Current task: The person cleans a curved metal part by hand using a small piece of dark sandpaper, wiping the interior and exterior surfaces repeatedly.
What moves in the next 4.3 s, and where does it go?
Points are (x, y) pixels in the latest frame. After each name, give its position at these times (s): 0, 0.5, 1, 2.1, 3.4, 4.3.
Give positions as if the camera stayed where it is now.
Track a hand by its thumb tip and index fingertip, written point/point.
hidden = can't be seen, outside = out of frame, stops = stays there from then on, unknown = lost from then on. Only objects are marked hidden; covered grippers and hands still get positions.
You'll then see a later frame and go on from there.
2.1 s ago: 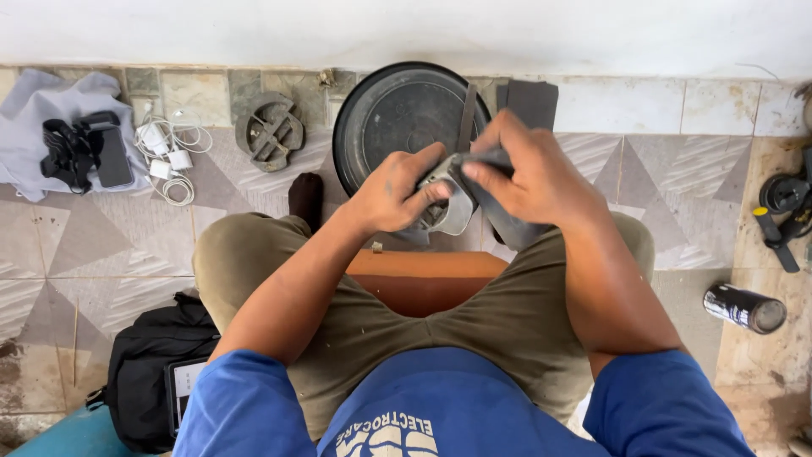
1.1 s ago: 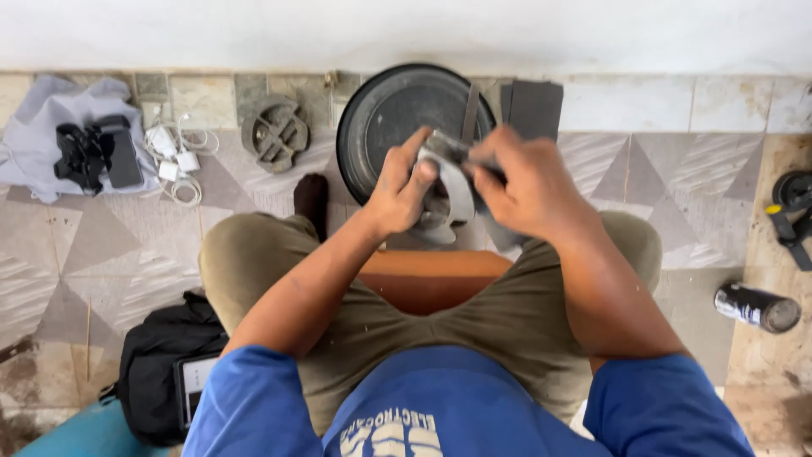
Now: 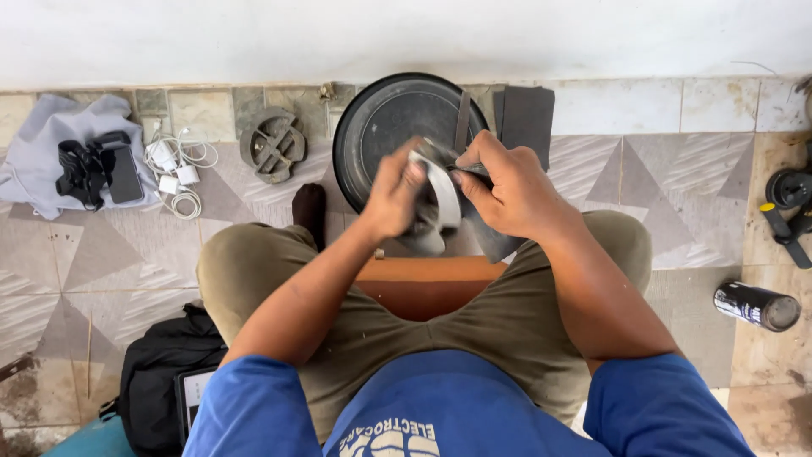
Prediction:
curved gray metal part: (435, 194) (424, 181) (390, 182) (419, 221) (419, 226) (413, 242)
folded dark sandpaper: (487, 216) (490, 215) (511, 167) (446, 192) (436, 218) (445, 205)
left hand: (429, 169)/(438, 173) (407, 151)/(423, 164) (368, 132)/(431, 165) (439, 150)/(456, 193) (436, 153)/(454, 204) (450, 162)/(460, 210)
right hand: (461, 164)/(468, 159) (466, 175)/(481, 164) (515, 133)/(527, 108) (425, 202)/(427, 198) (415, 233)/(438, 226) (401, 244)/(435, 222)

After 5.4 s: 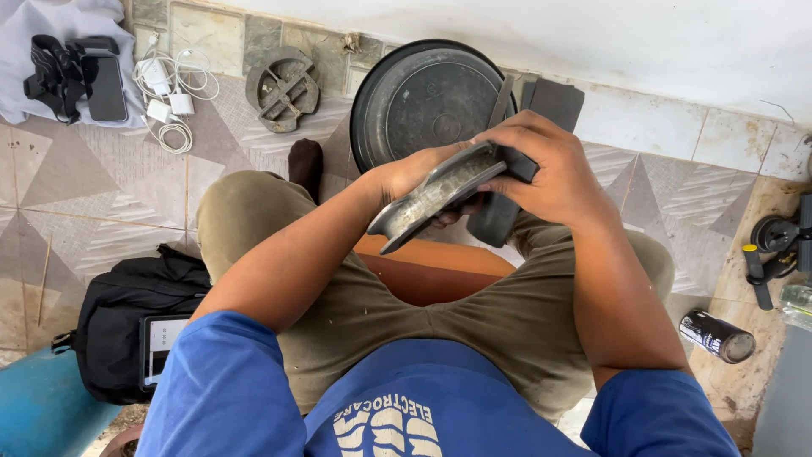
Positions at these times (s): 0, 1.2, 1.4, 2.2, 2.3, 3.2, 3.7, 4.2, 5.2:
curved gray metal part: (438, 194) (415, 78) (422, 83) (414, 81) (415, 77) (416, 100) (415, 101) (406, 102) (406, 104)
folded dark sandpaper: (504, 193) (488, 149) (509, 153) (474, 189) (478, 181) (458, 161) (464, 161) (450, 168) (436, 179)
left hand: (481, 138)/(478, 197) (379, 36)/(425, 39) (383, 33)/(429, 42) (389, 46)/(380, 48) (388, 44)/(387, 49) (386, 68)/(382, 75) (380, 79)/(371, 89) (372, 81)/(366, 100) (372, 81)/(362, 97)
right hand: (477, 179)/(477, 138) (484, 149)/(529, 91) (514, 124)/(530, 106) (471, 131)/(489, 119) (473, 126)/(488, 116) (448, 126)/(460, 111) (454, 117)/(462, 121) (440, 125)/(453, 125) (435, 136)/(454, 133)

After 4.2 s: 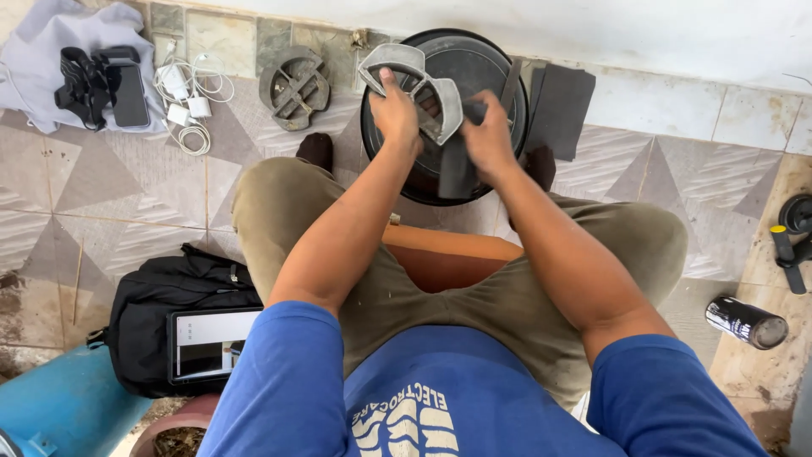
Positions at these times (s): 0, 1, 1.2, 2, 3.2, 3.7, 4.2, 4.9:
curved gray metal part: (414, 89) (413, 91) (416, 82) (422, 79) (410, 87) (412, 52) (419, 58) (435, 76)
folded dark sandpaper: (459, 152) (446, 164) (459, 150) (458, 151) (434, 169) (506, 135) (493, 140) (516, 129)
left hand: (379, 69)/(374, 90) (379, 68)/(370, 87) (380, 61)/(380, 77) (387, 51)/(384, 64) (372, 61)/(373, 68) (366, 13)/(398, 40) (381, 16)/(419, 30) (403, 17)/(442, 56)
right hand: (448, 110)/(461, 109) (443, 121)/(462, 117) (451, 111)/(468, 109) (452, 110)/(467, 110) (438, 126)/(458, 134) (500, 103)/(519, 91) (482, 126)/(500, 115) (526, 106)/(540, 82)

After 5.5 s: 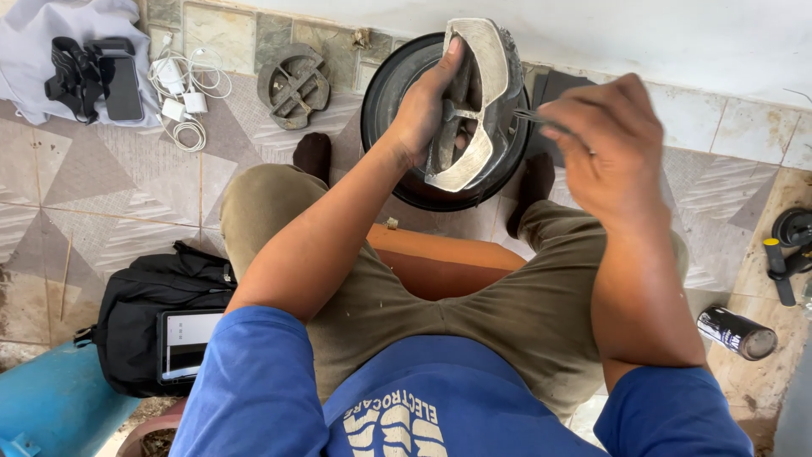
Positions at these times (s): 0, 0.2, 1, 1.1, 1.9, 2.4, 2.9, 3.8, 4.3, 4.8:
curved gray metal part: (475, 107) (478, 111) (477, 120) (474, 122) (467, 108) (477, 116) (470, 115) (479, 129) (452, 104) (471, 108)
folded dark sandpaper: (539, 121) (476, 124) (528, 130) (513, 134) (494, 123) (510, 145) (494, 141) (491, 139) (560, 134) (537, 189)
left hand: (458, 39)/(475, 99) (474, 56)/(482, 113) (464, 61)/(483, 105) (461, 63)/(483, 105) (456, 57)/(464, 112) (470, 60)/(469, 113) (464, 59)/(469, 117) (469, 70)/(461, 118) (437, 47)/(464, 77) (451, 44)/(473, 87)
right hand: (541, 119)/(544, 108) (493, 121)/(492, 118) (507, 131)/(517, 121) (500, 129)/(511, 124) (505, 112)/(494, 123) (504, 130)/(495, 138) (509, 134)/(491, 140) (516, 120)/(495, 128) (560, 118)/(568, 106) (528, 147)/(539, 141)

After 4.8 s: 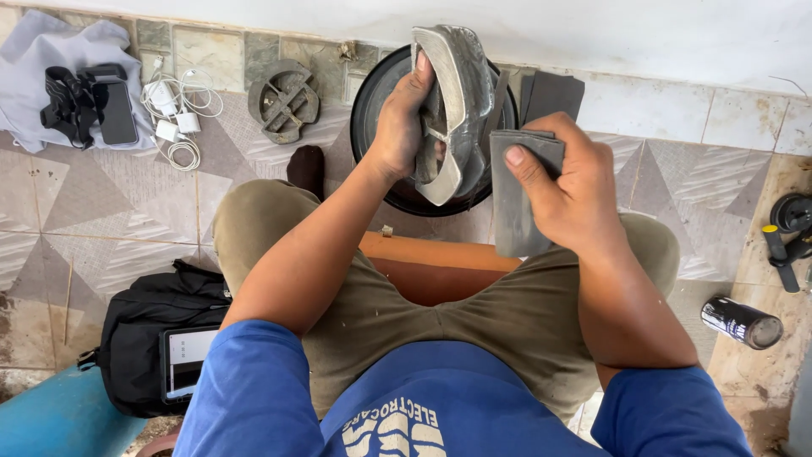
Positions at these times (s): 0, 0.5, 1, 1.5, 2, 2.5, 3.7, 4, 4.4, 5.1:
curved gray metal part: (452, 114) (450, 108) (464, 121) (458, 116) (436, 92) (465, 137) (473, 154) (478, 147) (466, 141) (418, 86)
folded dark sandpaper: (520, 190) (499, 173) (504, 160) (493, 173) (544, 192) (514, 180) (522, 174) (532, 165) (509, 169) (546, 173)
left hand: (427, 54)/(453, 94) (425, 58)/(446, 106) (443, 72)/(462, 111) (431, 67)/(449, 121) (404, 39)/(438, 91) (458, 76)/(487, 116) (475, 93)/(478, 143) (473, 90)/(481, 148) (462, 87)/(466, 131) (389, 37)/(436, 46)
right hand: (509, 150)/(520, 143) (496, 130)/(503, 127) (500, 122)/(506, 113) (494, 135)/(513, 133) (529, 152)/(543, 147) (503, 147)/(517, 140) (527, 118)/(539, 124) (538, 101)/(557, 109) (523, 110)/(538, 114) (544, 123)/(561, 124)

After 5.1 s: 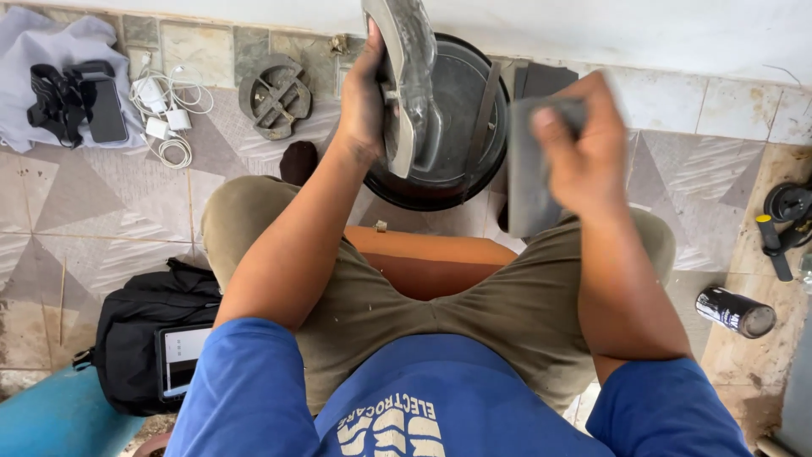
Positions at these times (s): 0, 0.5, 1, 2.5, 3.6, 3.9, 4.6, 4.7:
curved gray metal part: (406, 79) (420, 110) (406, 114) (449, 87) (422, 91) (414, 108) (420, 118) (423, 120)
folded dark sandpaper: (535, 165) (522, 160) (515, 141) (508, 125) (517, 118) (490, 138) stops
left hand: (375, 28)/(424, 37) (398, 43)/(434, 77) (387, 51)/(452, 97) (427, 62)/(450, 56) (395, 55)/(435, 77) (410, 85)/(390, 76) (423, 156)/(385, 105) (434, 169)/(392, 105)
right hand: (533, 114)/(550, 115) (522, 110)/(534, 107) (516, 96)/(523, 81) (513, 80)/(507, 58) (503, 84)/(535, 51) (492, 120)/(489, 84) (493, 115)/(485, 86) (497, 116)/(490, 84)

